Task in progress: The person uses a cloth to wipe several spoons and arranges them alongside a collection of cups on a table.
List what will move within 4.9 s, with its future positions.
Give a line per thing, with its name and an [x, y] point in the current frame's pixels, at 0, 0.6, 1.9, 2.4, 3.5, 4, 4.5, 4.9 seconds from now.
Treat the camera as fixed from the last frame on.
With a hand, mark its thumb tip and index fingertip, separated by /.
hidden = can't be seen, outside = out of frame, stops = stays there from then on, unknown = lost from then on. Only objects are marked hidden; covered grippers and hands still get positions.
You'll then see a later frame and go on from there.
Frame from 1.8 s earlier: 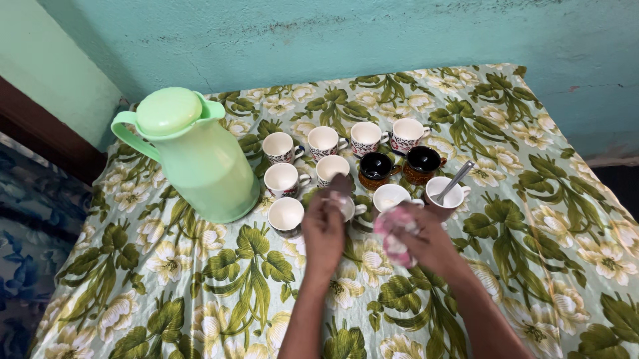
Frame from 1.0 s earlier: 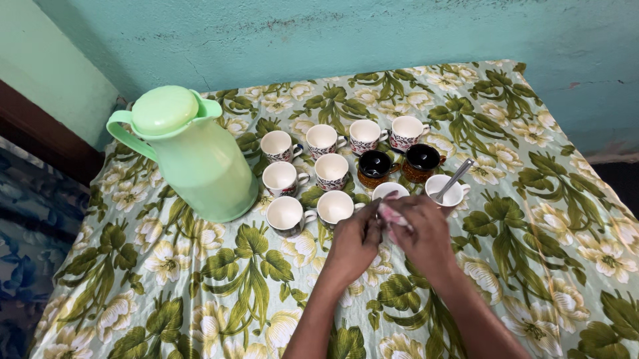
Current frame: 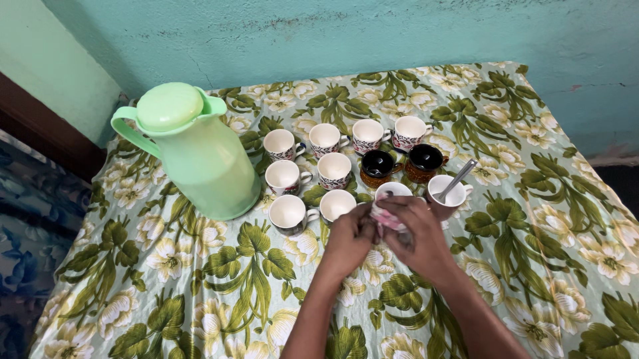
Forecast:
pink and white cloth: [389, 217] [410, 218] [396, 223] [403, 220] [425, 222] [421, 212] [418, 218] [408, 222]
steel spoon: [382, 220] [380, 219] [378, 204] [381, 208] [395, 222] [396, 201] [398, 222] [389, 231]
left hand: [370, 224]/[375, 205] [374, 230]/[382, 216] [374, 223]/[376, 203] [377, 226]/[381, 204] [377, 233]/[381, 223] [386, 218]/[388, 216] [386, 217]/[378, 202] [376, 207]/[376, 205]
right hand: [387, 231]/[382, 203] [398, 216]/[404, 200] [388, 227]/[385, 206] [396, 221]/[392, 202] [412, 219]/[410, 208] [411, 202]/[410, 194] [400, 217]/[400, 211] [386, 232]/[387, 229]

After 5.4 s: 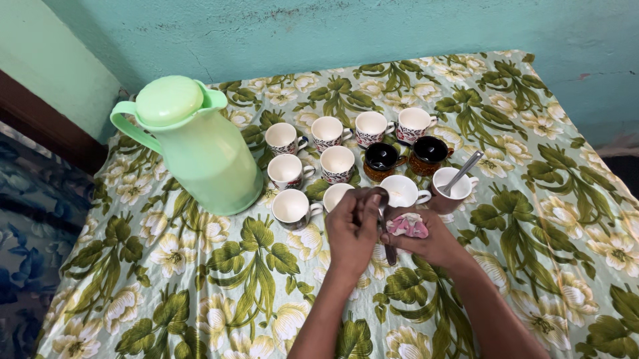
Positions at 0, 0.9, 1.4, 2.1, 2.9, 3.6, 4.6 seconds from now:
pink and white cloth: [407, 225] [404, 228] [398, 232] [409, 208] [397, 221] stops
steel spoon: [385, 224] [366, 208] [342, 204] [369, 198] [383, 201] stops
left hand: [375, 199]/[376, 196] [360, 195]/[364, 197] [330, 189]/[340, 196] [372, 203]/[370, 196] [381, 223]/[386, 205] stops
right hand: [388, 240]/[388, 228] [382, 242]/[388, 235] [380, 242]/[383, 229] [396, 213]/[400, 198] [389, 225]/[389, 201] stops

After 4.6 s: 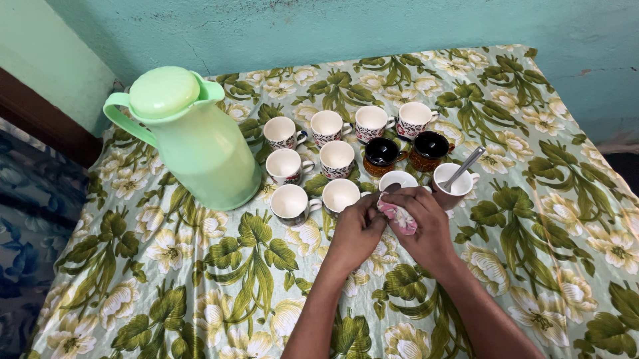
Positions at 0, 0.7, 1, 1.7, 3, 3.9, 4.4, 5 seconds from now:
pink and white cloth: [398, 215] [398, 216] [398, 216] [398, 218] [422, 211] [424, 209] [417, 210] [423, 207]
steel spoon: [383, 195] [383, 196] [383, 196] [384, 197] [403, 195] [415, 185] [411, 182] [412, 188]
left hand: [382, 219]/[384, 195] [381, 219]/[384, 195] [380, 218]/[383, 196] [380, 220]/[383, 199] [395, 212]/[394, 215] [400, 224]/[394, 225] [395, 221]/[391, 219] [395, 225]/[390, 221]
right hand: [391, 218]/[387, 197] [390, 218]/[387, 197] [391, 219]/[386, 197] [392, 218]/[389, 197] [409, 201]/[407, 198] [407, 201]/[405, 196] [400, 206]/[398, 200] [408, 199]/[404, 198]

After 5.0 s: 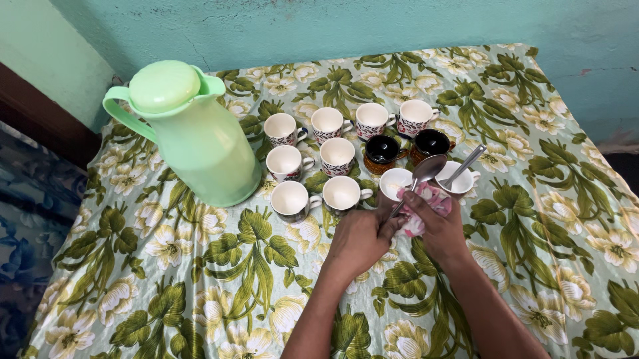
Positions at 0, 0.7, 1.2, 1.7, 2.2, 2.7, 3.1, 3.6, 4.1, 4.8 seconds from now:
pink and white cloth: [424, 205] [433, 203] [434, 202] [436, 198] [449, 201] [450, 200] [436, 204] [424, 206] [405, 222] [450, 187]
steel spoon: [413, 186] [405, 199] [400, 205] [400, 213] [403, 212] [409, 210] [421, 198] [422, 180] [392, 198] [386, 190]
left hand: [396, 223]/[391, 219] [397, 223]/[394, 230] [401, 218]/[393, 211] [400, 227]/[393, 232] [403, 226]/[399, 236] [405, 225]/[400, 232] [402, 221]/[404, 218] [390, 229]/[393, 228] [398, 209]/[392, 198] [371, 203]/[369, 200]
right hand: [409, 198]/[405, 196] [419, 192]/[419, 186] [416, 196]/[415, 191] [413, 200]/[417, 189] [424, 192]/[428, 188] [430, 189]/[431, 188] [423, 190]/[419, 188] [404, 199]/[401, 198] [384, 230]/[388, 215] [425, 186]/[426, 186]

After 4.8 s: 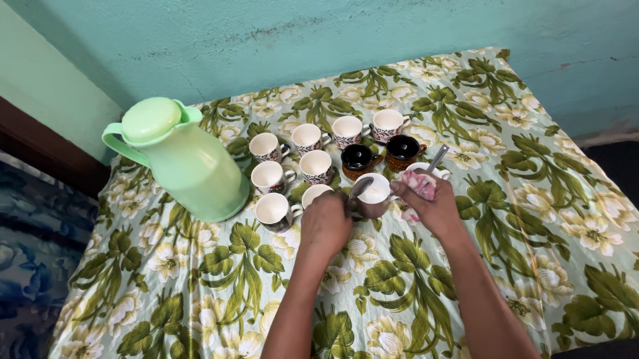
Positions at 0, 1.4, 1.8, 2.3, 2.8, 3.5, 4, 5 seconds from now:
pink and white cloth: [418, 186] [500, 167] [481, 167] [414, 188] [410, 195] [419, 186] [428, 180] [405, 198]
steel spoon: [434, 162] hidden [428, 164] [392, 194] [391, 195] [393, 199] [384, 193] [381, 191]
left hand: [346, 207]/[345, 205] [450, 155]/[448, 138] [417, 153]/[412, 152] [374, 208]/[375, 204] [381, 205]/[385, 207] [381, 212]/[385, 212] [370, 207]/[375, 204] [367, 204]/[370, 204]
right hand: [396, 188]/[398, 188] [488, 152]/[490, 152] [473, 154]/[474, 148] [403, 185]/[405, 180] [403, 179]/[399, 182] [406, 184]/[406, 178] [421, 181]/[415, 181] [406, 190]/[395, 177]

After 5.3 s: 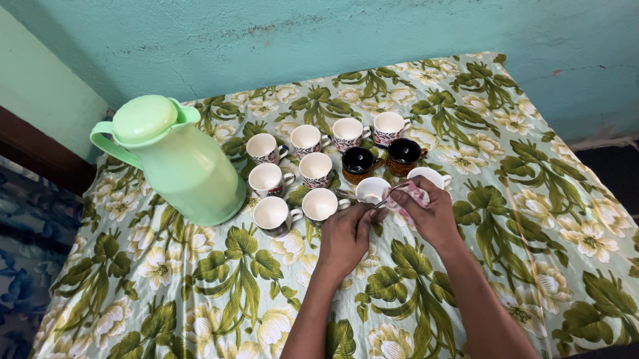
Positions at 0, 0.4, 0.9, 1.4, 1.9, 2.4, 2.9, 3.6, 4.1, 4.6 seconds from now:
pink and white cloth: [408, 197] [408, 199] [407, 197] [404, 200] [406, 201] [407, 199] [404, 203] [401, 205] [399, 211] [384, 226]
steel spoon: [383, 201] [384, 202] [385, 205] [388, 207] [389, 207] [386, 204] [384, 204] [384, 201] [381, 214] [369, 231]
left hand: [371, 213]/[372, 210] [372, 212]/[371, 213] [371, 217]/[375, 213] [375, 218]/[377, 215] [377, 218]/[378, 214] [372, 215]/[370, 215] [369, 214]/[371, 212] [381, 212]/[381, 213] [374, 209]/[369, 212] [360, 203]/[355, 204]
right hand: [398, 192]/[397, 191] [397, 192]/[396, 188] [398, 189]/[399, 192] [398, 191]/[396, 191] [400, 190]/[402, 190] [399, 196]/[396, 192] [395, 195]/[394, 189] [394, 192]/[391, 187] [388, 205]/[385, 194] [382, 218]/[372, 214]

